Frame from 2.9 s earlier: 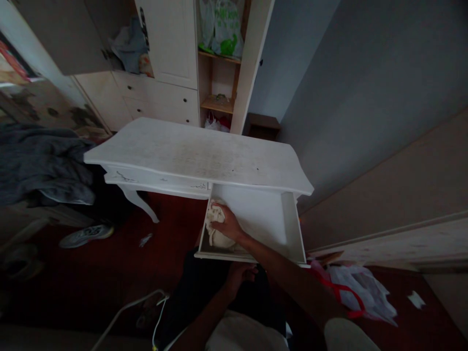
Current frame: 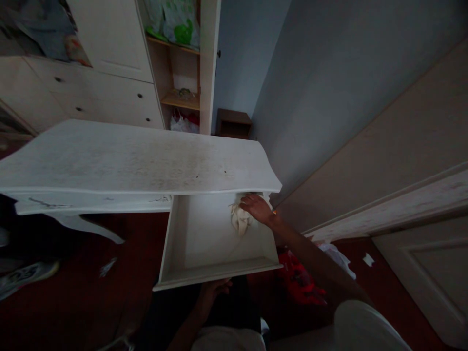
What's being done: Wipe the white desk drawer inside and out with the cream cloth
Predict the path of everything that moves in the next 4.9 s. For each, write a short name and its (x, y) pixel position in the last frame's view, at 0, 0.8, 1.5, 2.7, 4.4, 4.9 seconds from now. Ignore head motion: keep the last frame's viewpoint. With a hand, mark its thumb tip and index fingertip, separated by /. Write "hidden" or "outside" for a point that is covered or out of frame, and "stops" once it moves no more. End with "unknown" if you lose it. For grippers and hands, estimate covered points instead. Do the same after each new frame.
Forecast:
cream cloth: (241, 214) (227, 219) (237, 215) (192, 231) (240, 219) (239, 202)
right hand: (245, 208)/(240, 207) (234, 232)/(234, 212) (233, 228)/(243, 212) (192, 240)/(184, 232) (244, 230)/(243, 210) (246, 199)/(249, 188)

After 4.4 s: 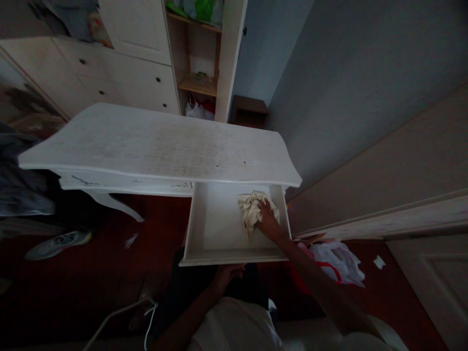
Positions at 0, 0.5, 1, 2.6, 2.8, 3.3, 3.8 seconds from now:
cream cloth: (254, 210) (254, 193) (215, 194) (216, 232) (215, 231) (245, 209) (232, 197)
right hand: (258, 220)/(259, 201) (263, 190)/(266, 180) (220, 190)/(228, 181) (220, 232)/(227, 212) (213, 234)/(224, 212) (254, 207)/(254, 202) (236, 193)/(236, 188)

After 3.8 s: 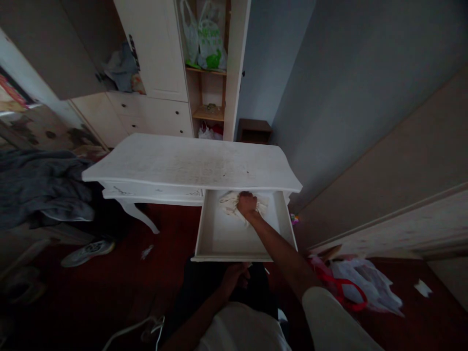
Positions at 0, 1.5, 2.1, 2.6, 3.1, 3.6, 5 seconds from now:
cream cloth: (238, 204) (250, 167) (257, 170) stops
white desk drawer: (245, 225) (245, 225) (245, 224) (245, 224) (250, 221) (246, 208) (243, 196)
left hand: (247, 263)/(248, 273) (247, 264)/(248, 266) (245, 264)/(246, 267) (248, 261)/(249, 267) (253, 251)/(257, 260) (249, 225)/(252, 234) (243, 193)/(246, 199)
right hand: (242, 199)/(242, 196) (254, 173)/(254, 167) (288, 169)/(285, 169) (282, 173)/(282, 173) stops

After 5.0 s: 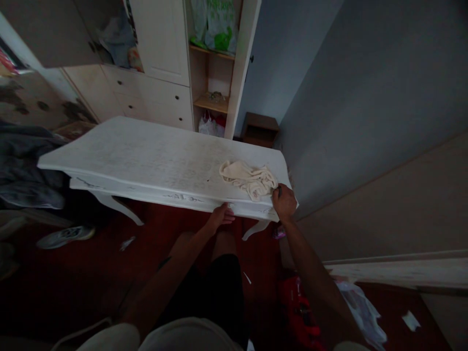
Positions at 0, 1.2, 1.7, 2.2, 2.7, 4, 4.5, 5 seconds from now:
cream cloth: (249, 179) (249, 179) (240, 174) (238, 173) (214, 225) (207, 220) (269, 227) (230, 219)
left hand: (229, 203)/(231, 211) (164, 160)/(167, 158) (170, 164)/(174, 163) (166, 163)/(171, 161) stops
right hand: (278, 190)/(278, 184) (286, 181)/(279, 185) (230, 173)/(260, 164) (241, 180)/(252, 167) (218, 227)/(223, 213) (211, 222)/(214, 209) (271, 227)/(280, 219) (233, 214)/(245, 203)

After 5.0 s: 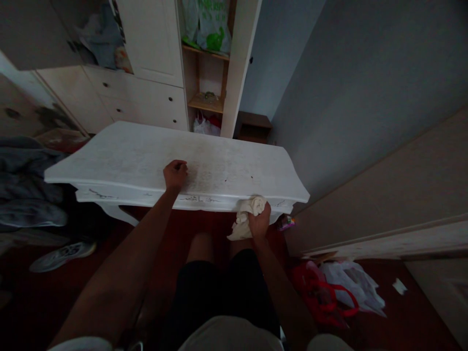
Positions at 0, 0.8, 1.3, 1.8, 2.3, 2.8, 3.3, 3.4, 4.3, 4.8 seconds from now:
cream cloth: (247, 215) (211, 218) (250, 221) (286, 217) (284, 159) (257, 172) (260, 175) stops
right hand: (251, 210)/(261, 199) (216, 218)/(216, 203) (256, 220)/(259, 208) (292, 213)/(296, 205) (288, 164)/(298, 152) (264, 182)/(269, 164) (298, 168)/(295, 172) (299, 168)/(295, 175) (307, 169)/(301, 177) (302, 171)/(297, 177)

